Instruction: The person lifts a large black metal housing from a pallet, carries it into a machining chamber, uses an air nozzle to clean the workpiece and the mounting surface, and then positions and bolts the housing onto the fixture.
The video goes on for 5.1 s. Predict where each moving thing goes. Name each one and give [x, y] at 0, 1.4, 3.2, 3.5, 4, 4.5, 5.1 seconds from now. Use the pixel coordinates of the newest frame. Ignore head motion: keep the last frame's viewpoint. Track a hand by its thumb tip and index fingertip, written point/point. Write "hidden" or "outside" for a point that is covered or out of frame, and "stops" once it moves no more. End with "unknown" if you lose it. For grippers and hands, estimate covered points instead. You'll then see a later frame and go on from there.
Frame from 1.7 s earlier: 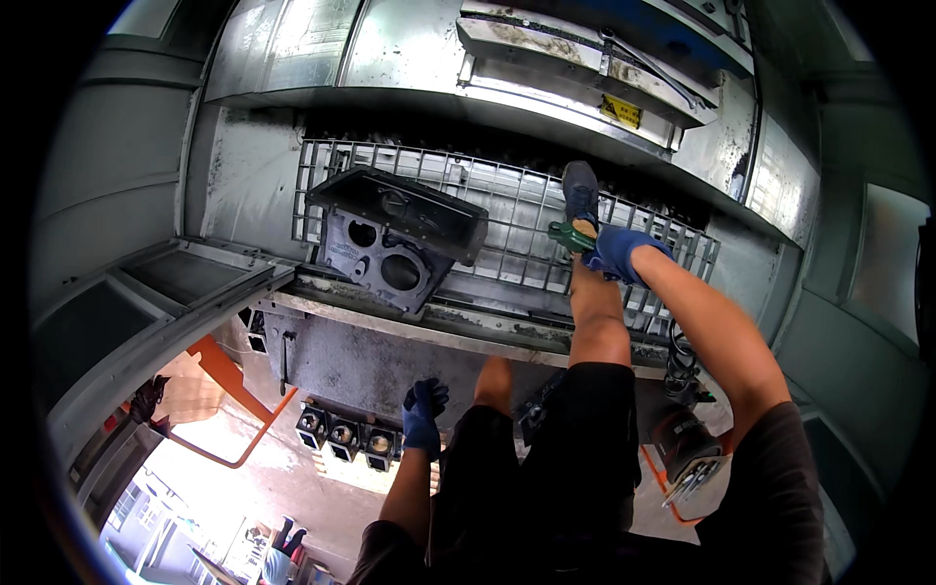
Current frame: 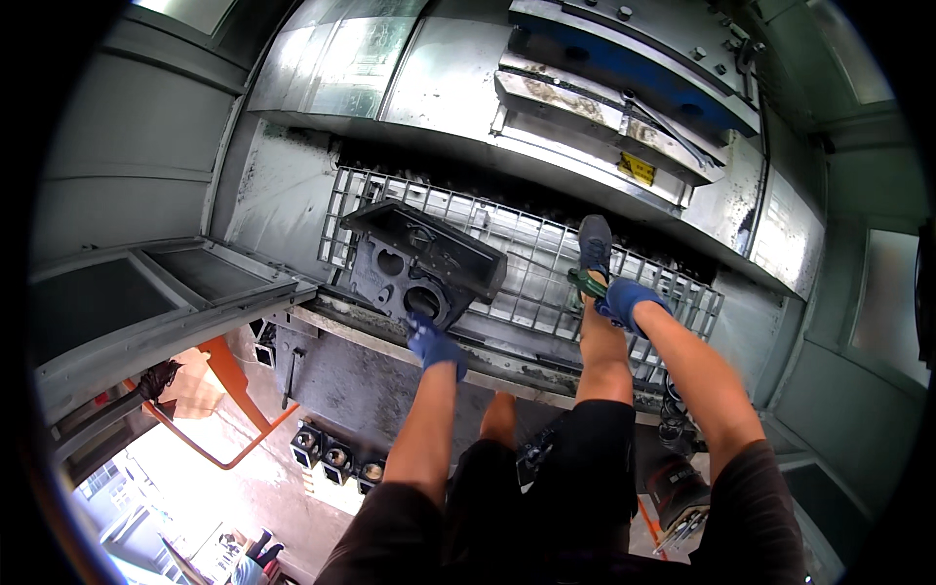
green air gun with long nozzle: [589, 285] [507, 230] [478, 189] [478, 187] [465, 126] [484, 129] [475, 198]
left hand: [442, 331]/[422, 321] [452, 298]/[437, 294] [454, 303]/[435, 303] [452, 304]/[430, 303] [451, 293]/[441, 295] [469, 293]/[458, 297] [450, 294]/[440, 300]
right hand: [596, 307]/[609, 309] [519, 248]/[540, 247] [494, 189]/[501, 203] [497, 180]/[497, 205] [486, 132]/[492, 135] [499, 139]/[496, 144] [490, 215]/[509, 213]

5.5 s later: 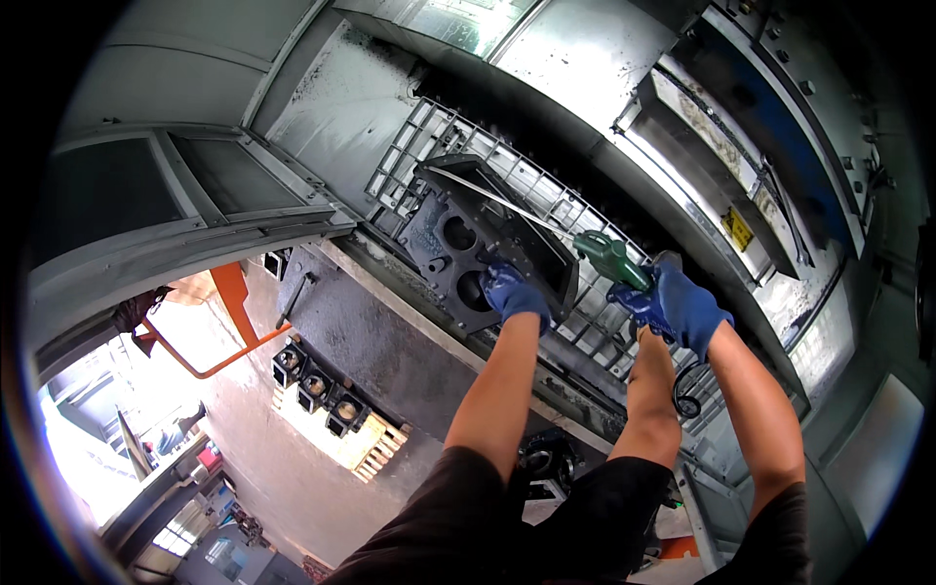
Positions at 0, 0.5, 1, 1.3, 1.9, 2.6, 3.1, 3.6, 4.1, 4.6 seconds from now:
green air gun with long nozzle: [610, 260] [592, 280] [685, 406] [604, 284] [635, 566] outside outside outside outside [707, 581]
left hand: [519, 280]/[502, 266] [419, 450]/[426, 459] [404, 451]/[411, 461] [365, 495]/[371, 495] [420, 358]/[456, 343] [276, 312]/[326, 357] [393, 310]/[417, 299] [437, 295]/[435, 313] [374, 280]/[374, 301] [361, 402]/[363, 410]
right hand: [621, 290]/[622, 291] [616, 301]/[618, 308] [683, 435]/[693, 432] [609, 306]/[614, 305] outside/[632, 575] outside outside outside outside [706, 570]/[700, 569]

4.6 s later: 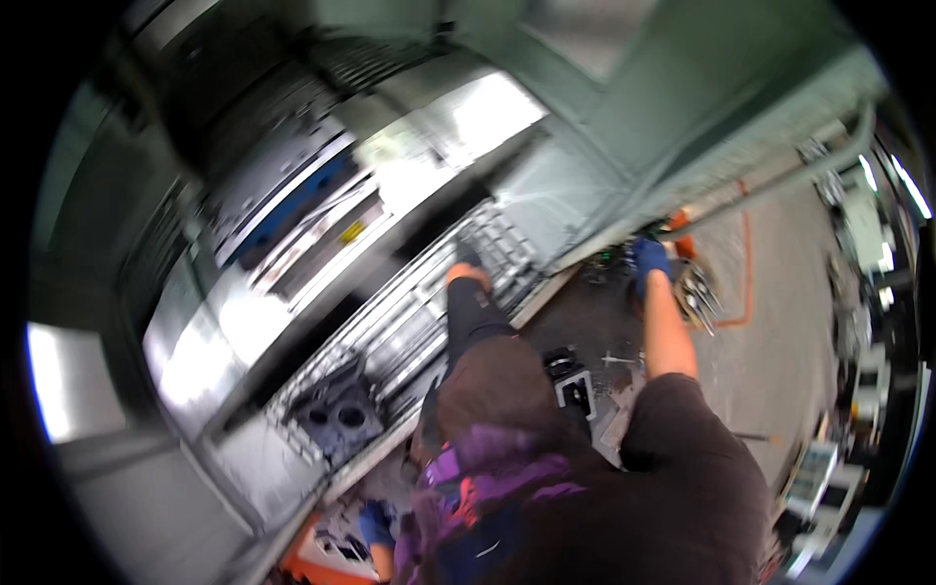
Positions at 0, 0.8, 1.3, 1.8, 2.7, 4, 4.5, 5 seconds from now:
black cast metal housing: [336, 411] [336, 411] [336, 411] [336, 411] [341, 384] [353, 383] [359, 376] [339, 373]
left hand: [370, 497]/[381, 500] [399, 532]/[400, 520] outside [266, 485]/[253, 484] [318, 422]/[318, 427] [350, 435]/[347, 440] [380, 438]/[375, 437] [333, 424]/[331, 425]
right hand: [635, 239]/[631, 247] [550, 207]/[555, 213] [292, 316]/[290, 317] [395, 372]/[398, 383] [365, 341]/[361, 348] [386, 348]/[383, 338] [383, 337]/[387, 337] [360, 321]/[362, 326]

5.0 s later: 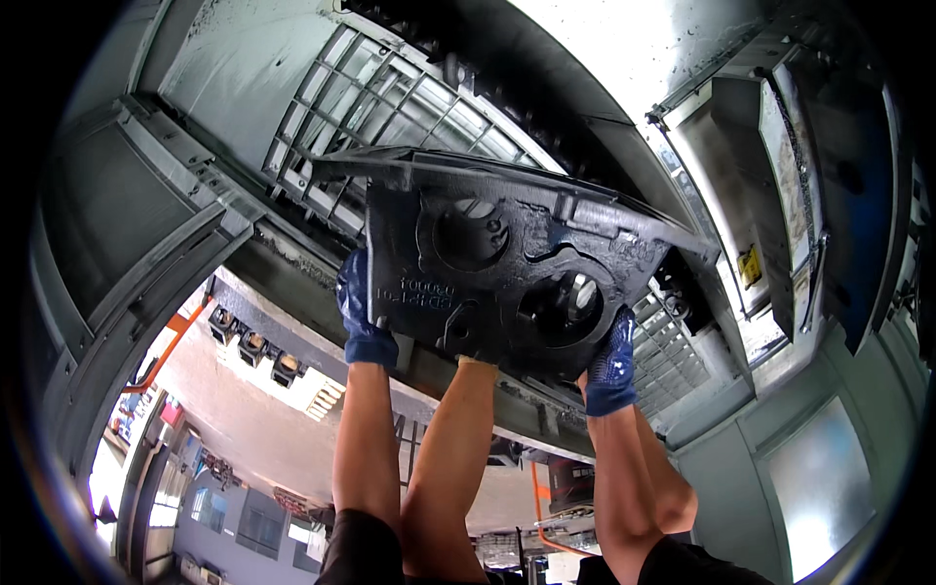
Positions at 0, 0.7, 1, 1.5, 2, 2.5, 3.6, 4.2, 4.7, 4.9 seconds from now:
black cast metal housing: [505, 263] [606, 357] outside hidden hidden hidden hidden hidden hidden hidden
left hand: [375, 259]/[369, 242] [361, 320]/[385, 326] outside unknown
right hand: [621, 315]/[603, 295] [720, 357]/[701, 327] outside/[762, 567] unknown

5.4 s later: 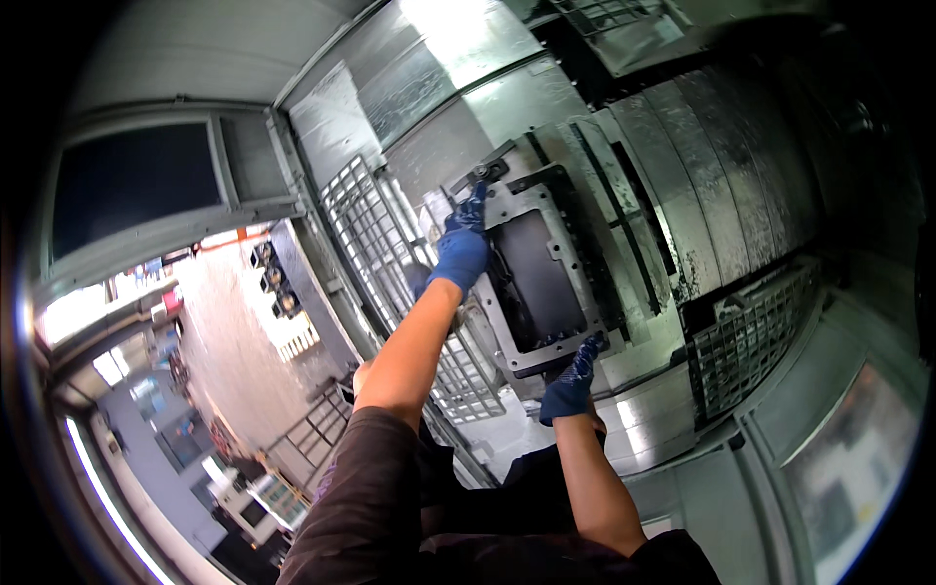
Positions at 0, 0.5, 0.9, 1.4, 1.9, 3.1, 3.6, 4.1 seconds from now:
left hand: [476, 230]/[484, 184] [501, 256]/[466, 222] [534, 207]/[519, 184] [528, 192]/[518, 205] [484, 193]/[487, 193] [469, 170]/[468, 162] [477, 187]/[474, 178] [519, 196]/[514, 203]
right hand: [591, 343]/[581, 329] [592, 368]/[590, 345] [571, 369]/[604, 344] [581, 386]/[598, 376] [572, 360]/[569, 356] [575, 344]/[569, 329] [565, 358]/[567, 350] [598, 378]/[605, 370]

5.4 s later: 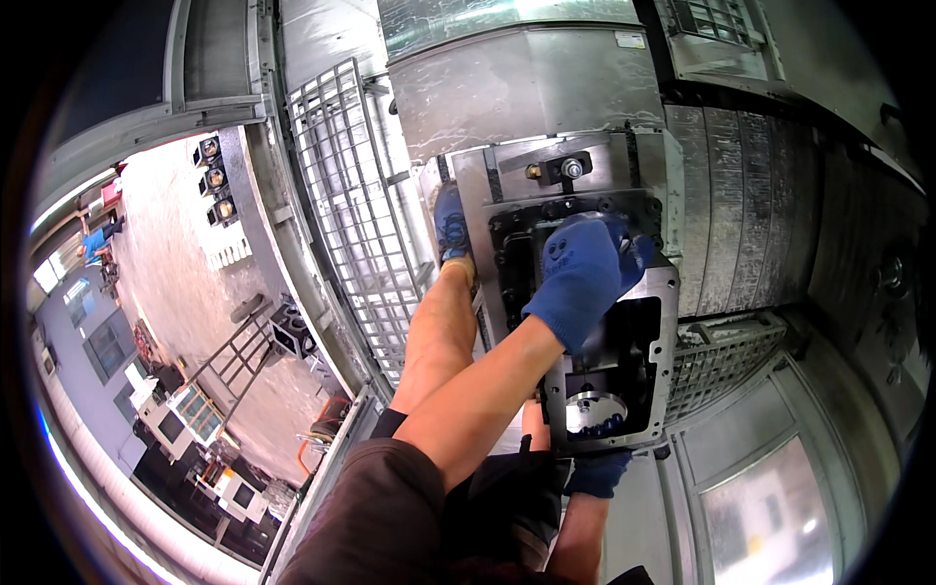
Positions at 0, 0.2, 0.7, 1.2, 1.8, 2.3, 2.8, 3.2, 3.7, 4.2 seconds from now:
black cast metal housing: [588, 325] [589, 324] [583, 325] [609, 339] [608, 340] [595, 330] [600, 329] [604, 339] [599, 332] [600, 330]
left hand: [640, 244]/[615, 251] [640, 247]/[617, 250] [626, 246]/[608, 241] [620, 216]/[594, 245] [621, 215]/[589, 242] [630, 218]/[603, 239] [622, 218]/[604, 236] [623, 226]/[594, 254] [608, 222]/[594, 232] [612, 237]/[598, 230]
right hand: [620, 434]/[617, 413] [610, 437]/[610, 417] [578, 428]/[590, 417] [592, 414]/[590, 402] [587, 413]/[593, 395] [559, 387]/[554, 376] [572, 395]/[560, 381] [574, 411]/[579, 396] [601, 419]/[592, 407] [591, 412]/[586, 406]

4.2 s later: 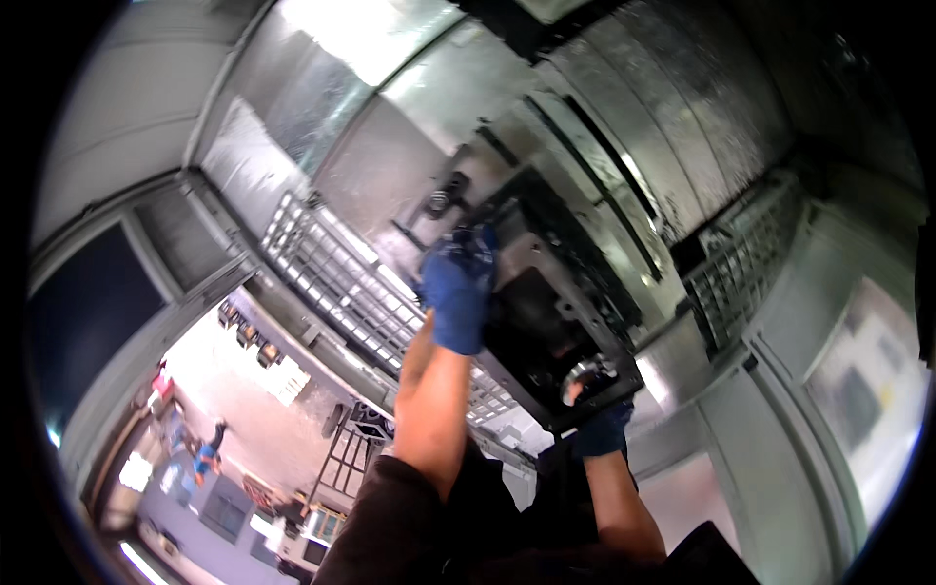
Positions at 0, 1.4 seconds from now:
left hand: [484, 237]/[477, 236] [462, 226]/[452, 259]
right hand: [599, 376]/[593, 373] [590, 375]/[581, 357]

